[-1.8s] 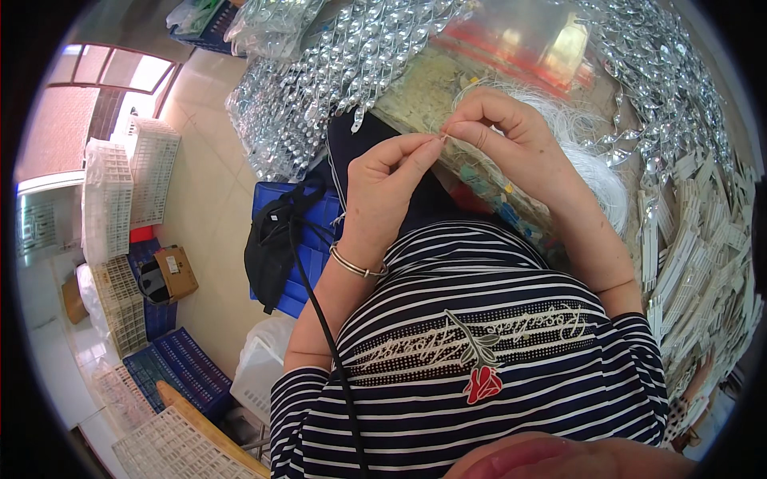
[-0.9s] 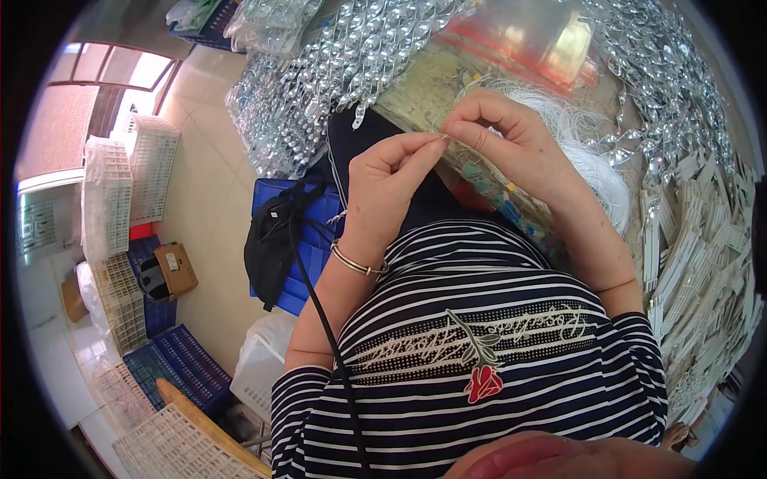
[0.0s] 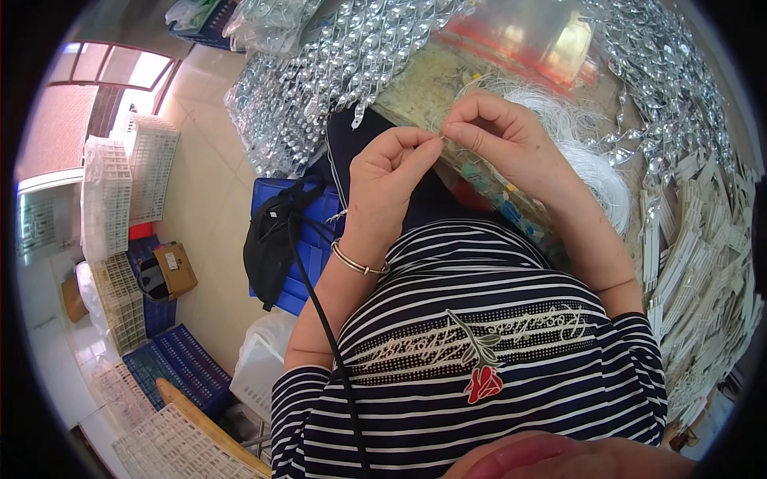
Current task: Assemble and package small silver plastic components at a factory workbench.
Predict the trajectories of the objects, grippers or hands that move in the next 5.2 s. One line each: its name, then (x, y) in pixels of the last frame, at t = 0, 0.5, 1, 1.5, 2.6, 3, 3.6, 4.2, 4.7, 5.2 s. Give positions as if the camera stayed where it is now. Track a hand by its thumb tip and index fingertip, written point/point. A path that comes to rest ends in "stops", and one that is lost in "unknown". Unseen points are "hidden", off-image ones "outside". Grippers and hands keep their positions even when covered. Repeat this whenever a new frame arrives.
silver twisted plastic strip: (397, 162) (398, 161) (400, 160) (410, 181) (342, 11) hidden hidden hidden hidden hidden
silver twisted plastic strip: hidden hidden outside outside outside outside (516, 12) (454, 84) (395, 113) (403, 107)
thin white string: (441, 135) (444, 138) (444, 135) (483, 123) hidden hidden hidden hidden hidden hidden
left hand: (434, 145)/(436, 138) (438, 147)/(438, 141) (437, 151)/(437, 144) (420, 194)/(420, 161) (327, 42)/(328, 13) (338, 58)/(341, 31) (366, 86)/(367, 60) (435, 111)/(443, 82) (386, 132)/(393, 117) (402, 125)/(405, 105)
right hand: (454, 132)/(452, 135) (451, 140)/(452, 145) (458, 138)/(460, 143) (539, 66)/(530, 75) (581, 9)/(571, 3) outside outside (426, 116)/(416, 124) (450, 119)/(450, 108) (472, 78)/(468, 74)

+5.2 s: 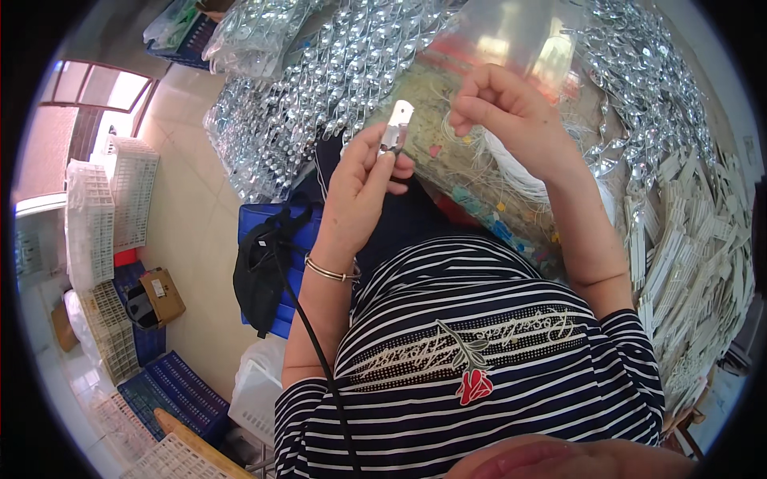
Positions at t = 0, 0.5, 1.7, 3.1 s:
silver twisted plastic strip: (393, 134) (425, 113) (403, 128) (404, 128)
thin white string: (451, 122) (453, 106) (436, 148) (449, 122)
left hand: (393, 154)/(394, 131) (421, 142)/(419, 118) (426, 144)/(422, 145) (419, 145)/(414, 126)
right hand: (464, 106)/(458, 101) (472, 124)/(457, 99) (452, 157)/(446, 146) (463, 131)/(459, 127)

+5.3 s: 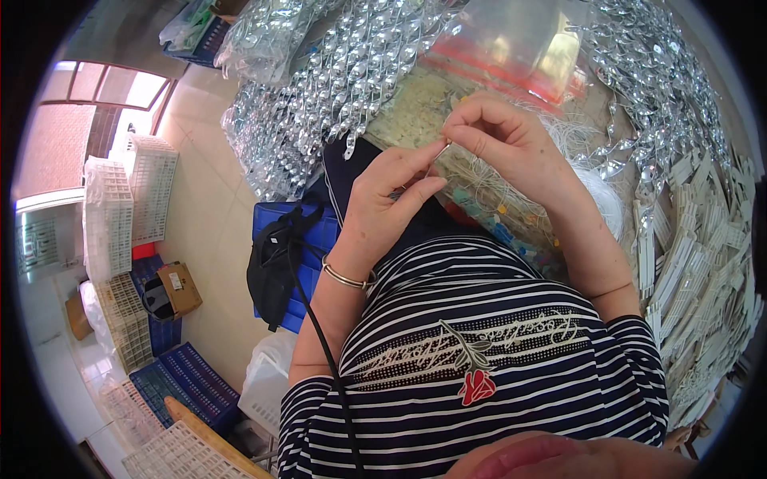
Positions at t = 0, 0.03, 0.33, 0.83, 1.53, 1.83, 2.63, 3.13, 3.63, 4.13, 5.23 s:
silver twisted plastic strip: (417, 174) (417, 174) (418, 176) (419, 179) (358, 184) (374, 186) (420, 192) (424, 193) (416, 194) (403, 190) (381, 181)
thin white string: (446, 137) (446, 137) (446, 143) (434, 147) (424, 122) (445, 144) (459, 132) (466, 134) (447, 145) (445, 150) (437, 142)
left hand: (436, 185)/(440, 145) (436, 186)/(441, 145) (439, 186)/(446, 152) (429, 161)/(432, 152) (356, 157)/(362, 146) (434, 155)/(443, 145) (429, 167)/(438, 165) (435, 170)/(443, 168) (435, 160)/(444, 154) (442, 166)/(443, 160) (424, 158)/(427, 153)
right hand: (457, 133)/(449, 129) (457, 130)/(448, 127) (456, 136)/(447, 138) (446, 145)/(438, 141) (497, 105)/(488, 99) (463, 147)/(457, 141) (487, 111)/(480, 105) (500, 94)/(486, 98) (463, 142)/(459, 141) (459, 151)/(454, 146) (467, 126)/(449, 129)

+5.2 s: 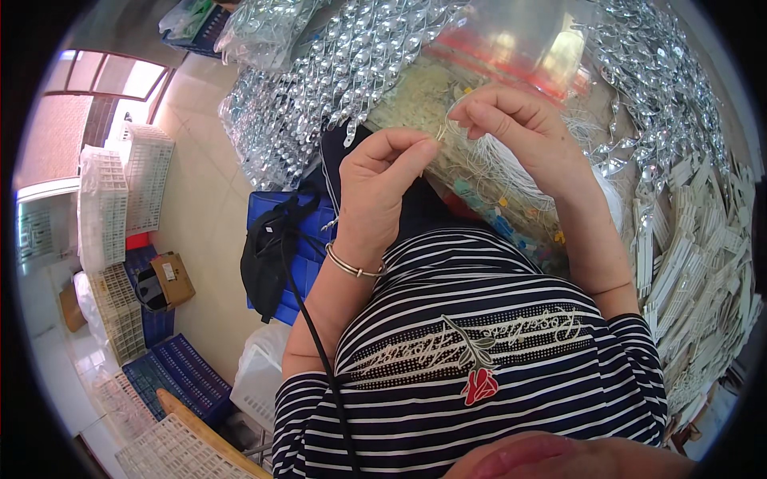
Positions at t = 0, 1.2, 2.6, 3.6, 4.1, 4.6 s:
thin white string: (442, 129) (441, 141) (443, 142) (444, 148) (445, 143) (437, 142)
left hand: (428, 146)/(431, 141) (430, 152)/(432, 144) (431, 156)/(432, 150) (429, 163)/(430, 157) (431, 159)/(431, 153) (423, 159)/(423, 153)
right hand: (474, 114)/(455, 117) (460, 140)/(452, 138) (460, 147)/(445, 135) (460, 142)/(444, 138) (461, 137)/(449, 139) (463, 132)/(442, 136)

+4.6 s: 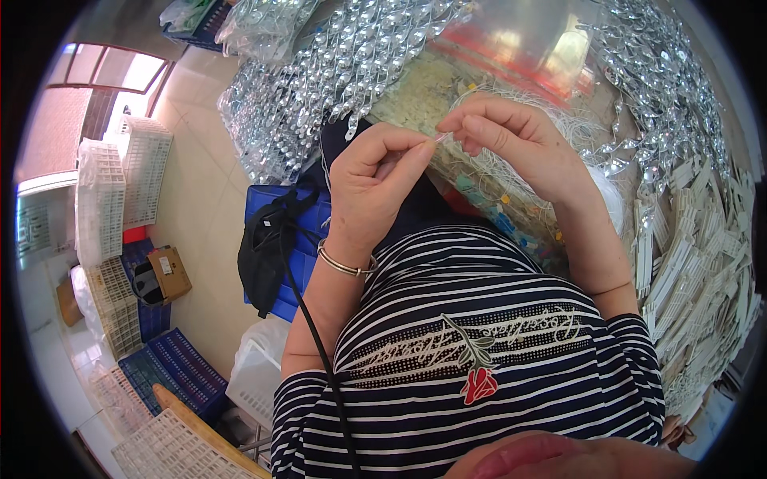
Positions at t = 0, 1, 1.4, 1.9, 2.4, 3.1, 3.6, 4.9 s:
silver twisted plastic strip: (383, 170) (383, 169) (386, 170) (389, 170) (393, 171) (392, 170) (400, 175) (394, 169)
thin white string: (441, 137) (454, 137) (456, 122) (433, 135) (445, 140) (440, 138) (441, 137) (437, 141)
right hand: (468, 127)/(447, 131) (469, 127)/(468, 132) (494, 107)/(480, 119) (453, 153)/(448, 142) (455, 136)/(454, 138) (462, 137)/(455, 129) (462, 144)/(457, 132) (448, 147)/(445, 140)

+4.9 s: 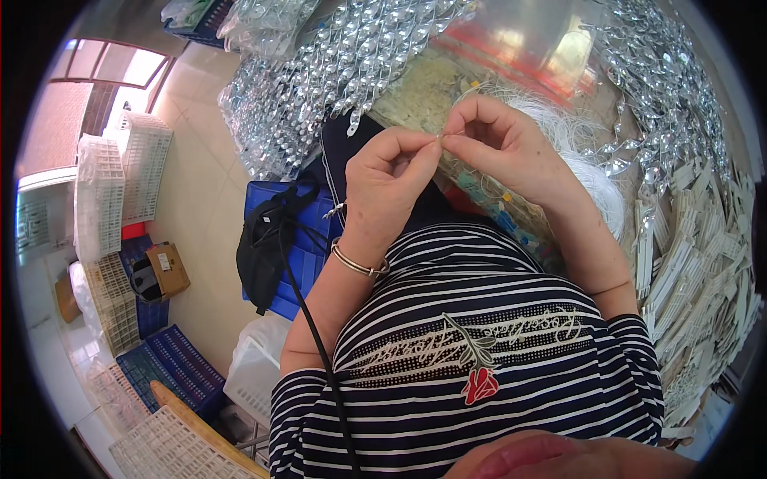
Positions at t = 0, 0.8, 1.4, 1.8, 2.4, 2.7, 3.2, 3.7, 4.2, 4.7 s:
silver twisted plastic strip: (397, 165) (392, 167) (393, 163) (395, 162) (397, 164) (397, 163) (390, 185) (403, 175) (319, 42) (334, 26)
thin white string: (440, 138) (444, 133) (450, 134) (458, 129) (455, 132) (452, 132) (471, 136) (495, 102) hidden hidden
left hand: (433, 151)/(435, 144) (436, 147)/(438, 136) (435, 147)/(438, 136) (435, 149)/(440, 142) (439, 147)/(445, 134) (437, 145)/(442, 133) (434, 177)/(439, 154) (387, 205)/(389, 189) (323, 68)/(321, 46) (310, 61)/(318, 27)
right hand: (451, 143)/(448, 137) (458, 136)/(453, 131) (461, 131)/(456, 130) (471, 123)/(463, 124) (465, 123)/(459, 125) (461, 124)/(456, 128) (504, 86)/(493, 98) (566, 41)/(553, 44) (546, 4)/(529, 4) (610, 61)/(605, 58)

